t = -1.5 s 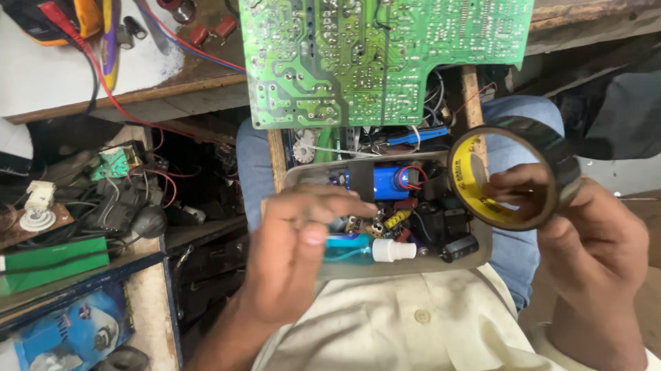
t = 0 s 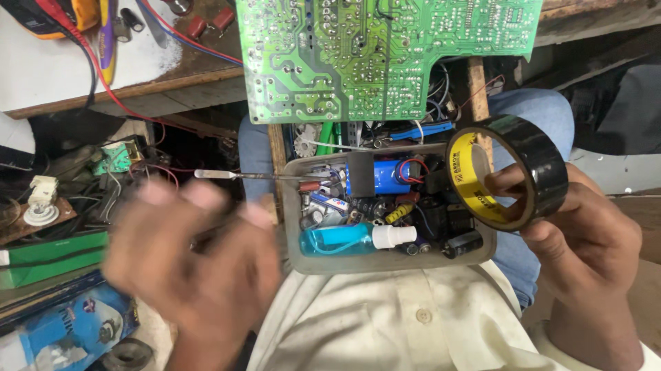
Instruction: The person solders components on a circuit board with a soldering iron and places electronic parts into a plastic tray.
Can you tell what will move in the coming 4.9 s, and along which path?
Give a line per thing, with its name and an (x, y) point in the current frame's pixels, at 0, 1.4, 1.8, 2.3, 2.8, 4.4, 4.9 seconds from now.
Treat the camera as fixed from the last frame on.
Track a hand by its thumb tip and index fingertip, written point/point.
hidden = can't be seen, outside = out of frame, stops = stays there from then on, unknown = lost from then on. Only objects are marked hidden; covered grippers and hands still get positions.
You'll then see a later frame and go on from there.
black tape roll with yellow core: (506, 173) (437, 213) (412, 217) (412, 217) (412, 217) (412, 217) (323, 236)
small black cylindrical capacitor: hidden (374, 260) (384, 276) (398, 258) (404, 254) hidden outside
left hand: (284, 211)/(271, 193) (361, 274)/(364, 242) (368, 285)/(357, 256) (376, 262)/(372, 234) (368, 261)/(365, 251) (339, 254)/(350, 236) (342, 302)/(335, 274)
right hand: (531, 228)/(514, 206) (453, 282)/(448, 246) (396, 309)/(401, 260) (421, 265)/(450, 208) (420, 267)/(445, 217) unknown

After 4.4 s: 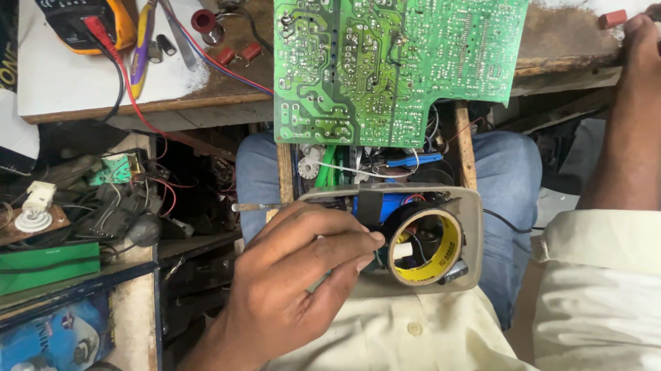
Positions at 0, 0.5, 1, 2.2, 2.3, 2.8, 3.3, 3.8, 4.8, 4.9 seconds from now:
black tape roll with yellow core: (422, 243) (340, 246) (335, 218) (337, 255) (333, 253) (335, 255) (345, 236) (351, 231) (359, 233) (360, 230)
red film capacitor: hidden hidden hidden hidden hidden hidden hidden (415, 246) (416, 267) (418, 262)
blue spray bottle with white nozzle: (382, 256) (382, 256) (382, 256) (356, 242) (351, 239) (354, 240) (360, 228) (362, 226) (354, 231) (355, 227)
left hand: (363, 257)/(378, 238) (356, 307)/(352, 279) (364, 295)/(394, 250) (363, 252)/(379, 223) (358, 247)/(371, 218) (366, 246)/(377, 218) (370, 249)/(389, 230) (409, 283)/(398, 239) (419, 293)/(408, 255) (417, 290)/(407, 253)

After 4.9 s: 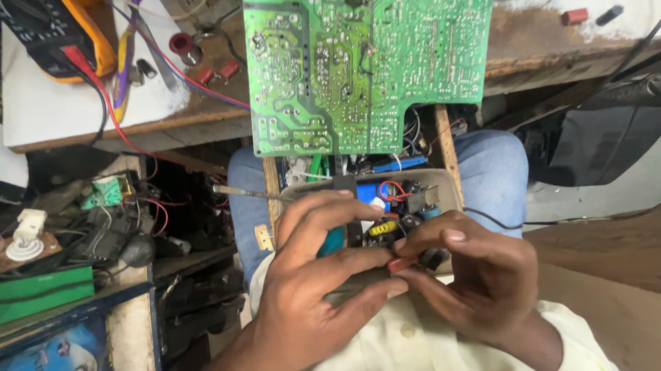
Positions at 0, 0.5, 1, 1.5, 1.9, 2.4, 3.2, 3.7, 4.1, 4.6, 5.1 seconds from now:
black tape roll with yellow core: (346, 235) (344, 236) (344, 235) (296, 168) stops
red film capacitor: (400, 264) (400, 266) (401, 261) (425, 238) (425, 230) (450, 228) (410, 219) (414, 217) (408, 211) stops
red film capacitor: (205, 75) (205, 75) (205, 75) (205, 75) (205, 75) (201, 65) (296, 149) (375, 219) (376, 208) stops
blue spray bottle with white nozzle: (341, 233) (340, 235) (342, 235) (325, 170) stops
left hand: (401, 292)/(387, 255) (401, 295)/(387, 255) (396, 291)/(385, 250) (312, 308)/(296, 272) (196, 102)/(188, 88) (213, 70)/(192, 72) (288, 181)/(285, 154) (361, 235)/(376, 211) (362, 227)/(375, 197) stops
right hand: (400, 275)/(456, 229) (402, 277)/(472, 225) (392, 278)/(393, 264) (420, 243)/(432, 238) (422, 230)/(433, 229) (463, 246)/(447, 235) (411, 222)/(418, 219) (419, 229)/(439, 198) (410, 223)/(431, 189) (409, 220)/(426, 195) (407, 222)/(425, 192)

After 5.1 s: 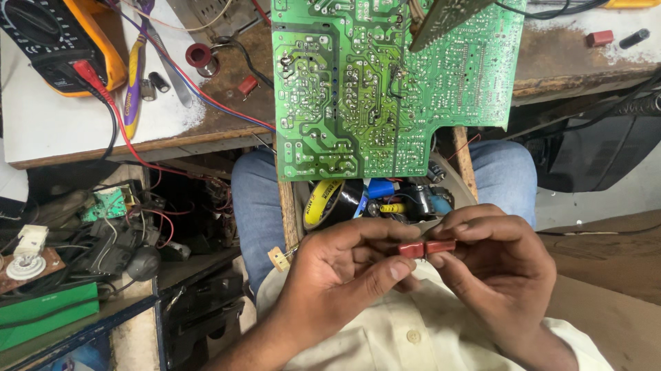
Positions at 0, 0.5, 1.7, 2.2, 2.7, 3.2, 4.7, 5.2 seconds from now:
red film capacitor: (412, 250) (410, 257) (409, 259) (409, 260) (408, 260) stops
left hand: (400, 268)/(414, 234) (393, 272)/(416, 244) (390, 274)/(410, 247) (391, 273)/(411, 250) (389, 273)/(411, 250) (393, 272)/(413, 249) (388, 273)/(408, 251) (387, 272)/(407, 250)

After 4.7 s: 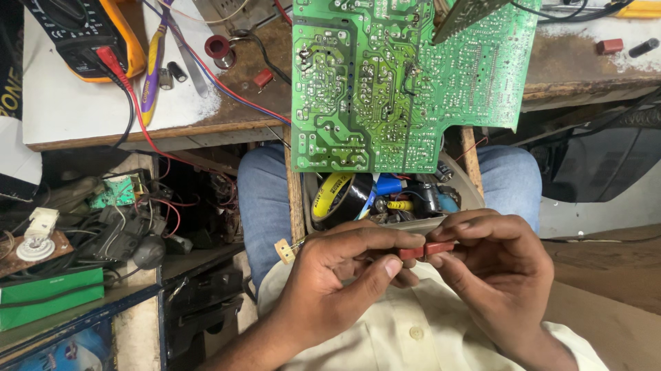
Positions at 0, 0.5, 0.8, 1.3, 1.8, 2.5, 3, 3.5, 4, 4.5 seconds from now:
red film capacitor: (439, 247) (439, 247) (438, 247) (460, 237) hidden hidden (484, 223) (461, 242) (463, 248) (462, 249)
red film capacitor: (411, 253) (410, 253) (409, 253) hidden hidden (219, 93) (312, 157) (421, 233) (436, 245) (437, 248)
left hand: (394, 264)/(415, 243) (393, 263)/(414, 242) (393, 264)/(414, 242) (269, 175)/(281, 154) (210, 109)/(214, 95) (238, 155)/(226, 140) (218, 100)/(206, 76) (403, 224)/(421, 215) (412, 238)/(429, 226) (415, 243)/(431, 231)
right hand: (442, 258)/(461, 228) (442, 258)/(460, 230) (441, 257)/(459, 230) (456, 249)/(465, 231) (532, 238)/(519, 219) (512, 218)/(504, 188) (491, 230)/(512, 174) (469, 250)/(580, 163) (471, 258)/(608, 193) (467, 261)/(601, 195)

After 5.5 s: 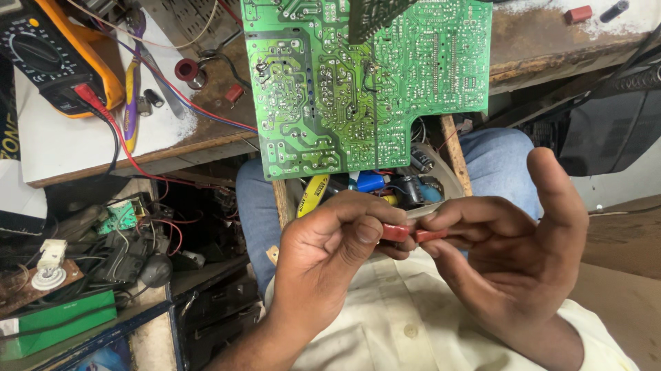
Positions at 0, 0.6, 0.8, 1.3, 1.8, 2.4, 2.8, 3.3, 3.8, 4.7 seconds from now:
grey plastic parts tray: (375, 200) (375, 200) (375, 200) (375, 200) (375, 200) (375, 200) (375, 213) (384, 255) (387, 252) (388, 249)
red film capacitor: (430, 235) (556, 132) (533, 144) (473, 184) (533, 115) (539, 39) stops
red film capacitor: (395, 233) (328, 211) (237, 180) (203, 165) (192, 139) (181, 112) stops
left hand: (367, 225)/(395, 219) (304, 210)/(318, 195) (213, 187)/(223, 170) (178, 173)/(189, 159) (188, 120)/(181, 109) (306, 240)/(271, 187) (335, 257)/(303, 237) (349, 331)/(308, 298) (409, 295)/(415, 260) (396, 274)/(394, 261)
right hand: (436, 245)/(545, 158) (538, 142)/(634, 92) (530, 150)/(597, 112) (478, 191)/(562, 138) (537, 125)/(603, 89) (547, 59)/(580, 37) (435, 237)/(452, 199) (455, 282)/(472, 271) (456, 290)/(470, 277) (461, 290)/(475, 272)

